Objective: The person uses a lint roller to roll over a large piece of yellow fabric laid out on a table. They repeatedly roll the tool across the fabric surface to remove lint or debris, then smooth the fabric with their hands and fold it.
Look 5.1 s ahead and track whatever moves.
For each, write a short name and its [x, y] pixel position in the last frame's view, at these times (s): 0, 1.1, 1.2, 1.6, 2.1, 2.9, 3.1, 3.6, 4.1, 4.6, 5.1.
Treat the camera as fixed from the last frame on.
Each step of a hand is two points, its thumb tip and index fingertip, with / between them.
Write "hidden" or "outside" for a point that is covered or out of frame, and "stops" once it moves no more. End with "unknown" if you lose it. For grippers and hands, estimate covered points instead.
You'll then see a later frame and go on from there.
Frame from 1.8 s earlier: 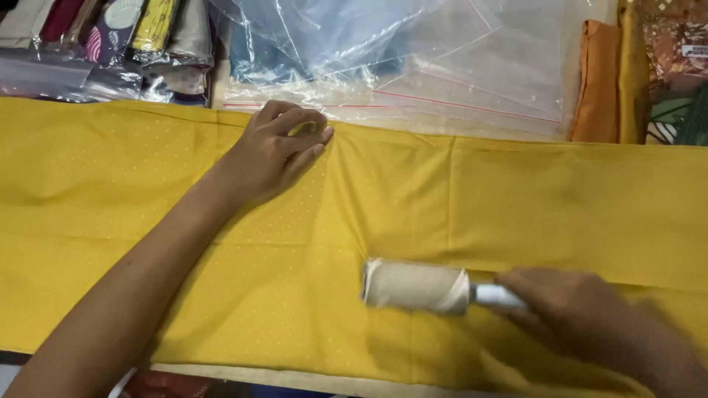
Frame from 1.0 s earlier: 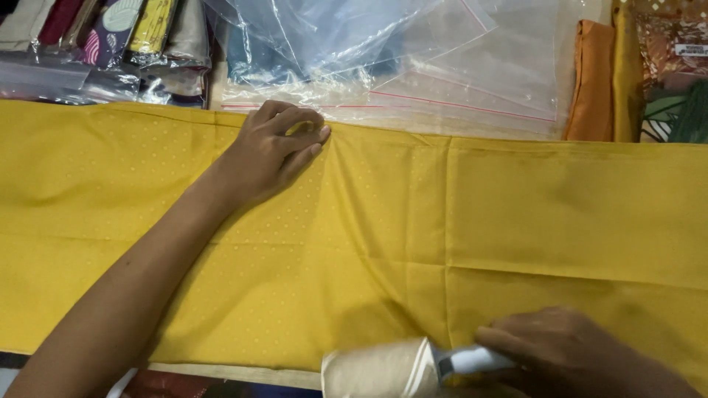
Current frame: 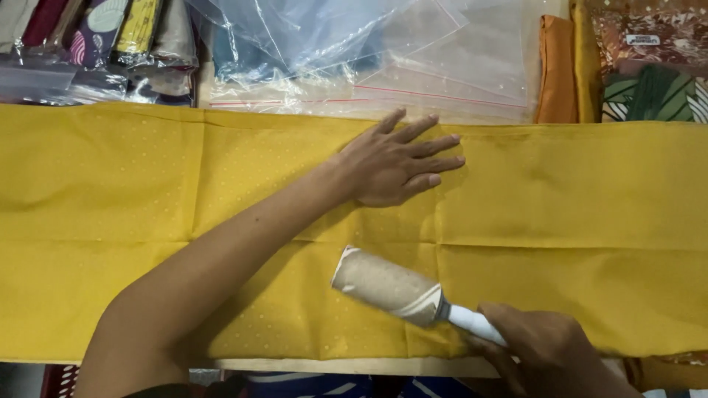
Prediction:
lint roller with white handle: [405, 295] [381, 328] [369, 365] [365, 347] [345, 371] [380, 289] [358, 244] [344, 253] [375, 144] [366, 174] [368, 173]
left hand: [441, 183]/[467, 160] [442, 182]/[468, 159] [442, 183]/[468, 159] [442, 183]/[468, 158] [442, 183]/[468, 158] [300, 123]/[287, 121] [270, 151]/[233, 141] [243, 136]/[199, 127] [236, 127]/[189, 134] [230, 114]/[190, 114] [228, 122]/[188, 113]
right hand: [475, 344]/[481, 314] [468, 369]/[452, 339] [469, 373]/[457, 359] [440, 374]/[442, 346] [439, 374]/[436, 368] [455, 318]/[455, 286] [431, 265]/[431, 246] [406, 255]/[417, 243] [423, 170]/[435, 176] [420, 189]/[437, 196] [422, 187]/[437, 193]

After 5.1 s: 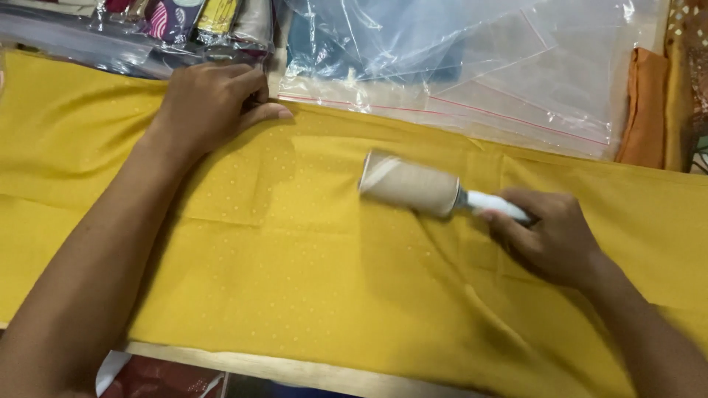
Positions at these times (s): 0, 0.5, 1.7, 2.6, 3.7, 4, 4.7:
lint roller with white handle: [427, 189] [429, 194] [371, 378] [379, 244] [389, 178] [355, 242] [398, 179]
left hand: [292, 115]/[252, 101] [301, 113]/[263, 90] [224, 198]/[222, 161] [143, 158]/[115, 99] [281, 162]/[295, 140] [282, 166]/[299, 127] [282, 165]/[301, 127]
right hand: [486, 214]/[499, 221] [500, 244]/[505, 229] [469, 392]/[461, 372] [453, 270]/[451, 261] [448, 225]/[462, 217] [416, 291]/[426, 269] [461, 217]/[475, 212]

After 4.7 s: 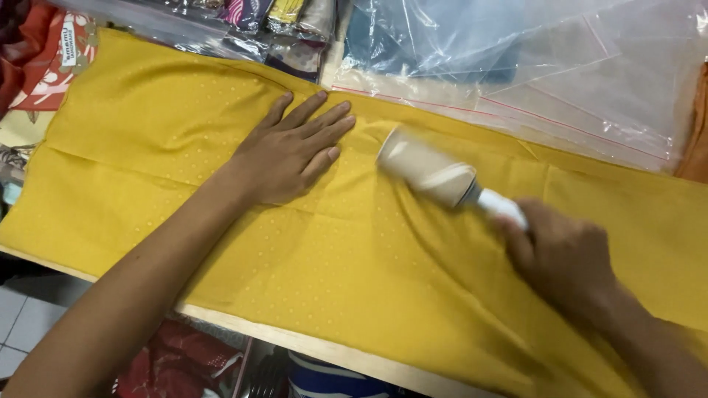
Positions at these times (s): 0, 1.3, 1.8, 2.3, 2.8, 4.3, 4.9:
lint roller with white handle: [442, 177] outside outside [700, 119] [689, 124] [422, 108] [387, 121]
large yellow fabric: [442, 252] [450, 253] [439, 251] [440, 246] [437, 243] [420, 228] [420, 225]
left hand: [335, 152]/[354, 117] [333, 104]/[307, 96] [332, 102]/[301, 97] [339, 101]/[308, 92] [335, 91]/[311, 87] [344, 86]/[325, 71] [325, 73]/[322, 76]
right hand: [505, 220]/[519, 216] [697, 165]/[697, 172] outside outside [706, 171]/outside [467, 158]/[492, 164] [437, 166]/[460, 175]

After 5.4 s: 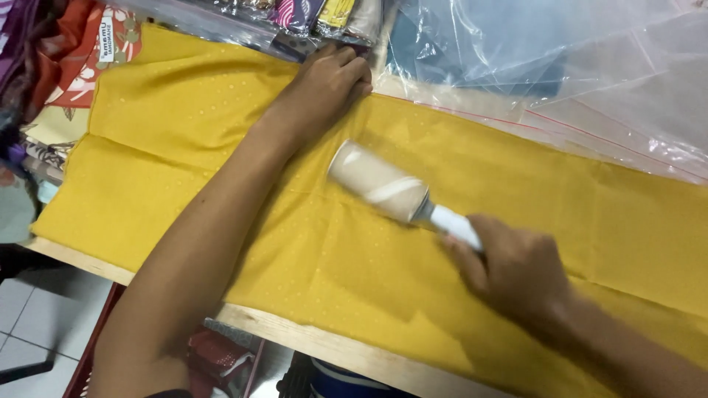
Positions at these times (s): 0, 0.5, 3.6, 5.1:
lint roller with white handle: [395, 192] [380, 244] hidden outside
large yellow fabric: [454, 241] [456, 242] [480, 258] [482, 248]
left hand: [369, 81]/[362, 84] [368, 81]/[362, 83] [394, 128]/[391, 108] [373, 87]/[354, 78]
right hand: [448, 241]/[470, 241] [446, 290]/[463, 281] unknown

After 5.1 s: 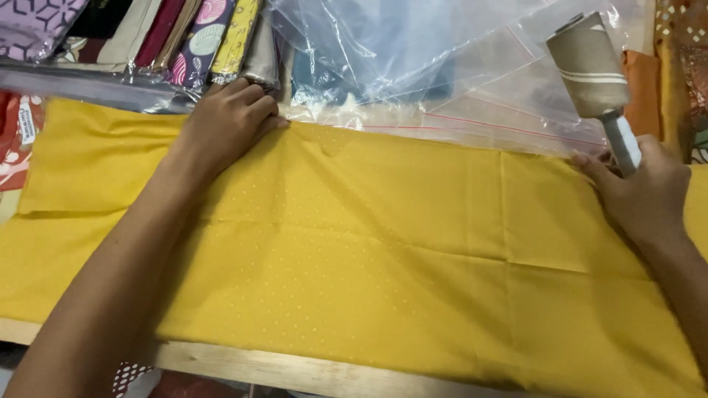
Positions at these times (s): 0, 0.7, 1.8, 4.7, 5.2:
lint roller with white handle: [595, 86] [326, 214] [393, 161] hidden hidden
large yellow fabric: [420, 249] [401, 236] [403, 240] [403, 277] [403, 277]
left hand: [287, 121]/[269, 116] [297, 121]/[273, 104] [291, 121]/[271, 107] outside [145, 184]/[137, 149]
right hand: [574, 155]/[604, 165] [375, 260]/[402, 253] [446, 209]/[467, 216] unknown

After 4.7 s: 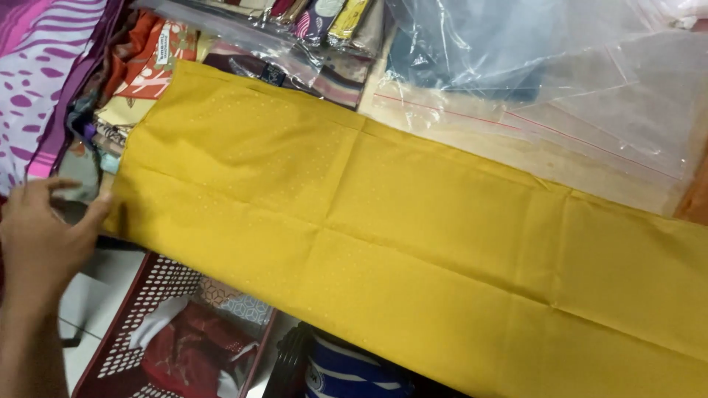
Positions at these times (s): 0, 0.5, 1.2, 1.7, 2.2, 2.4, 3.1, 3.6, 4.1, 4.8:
lint roller with white handle: hidden hidden [588, 138] [567, 145] [583, 134] [575, 137] [577, 135] [577, 136] [577, 136] [584, 131]
large yellow fabric: [437, 265] [436, 266] [428, 270] [428, 278] [427, 271] [427, 274] [427, 273] [429, 269] [430, 268] [430, 263]
left hand: [107, 195]/[79, 186] [242, 122]/[241, 91] [251, 119]/[236, 103] [277, 132]/[268, 118] [267, 115]/[253, 107] [274, 129]/[280, 106] [281, 111]/[263, 97] [302, 105]/[293, 89] [292, 99]/[278, 97] [299, 94]/[288, 86]

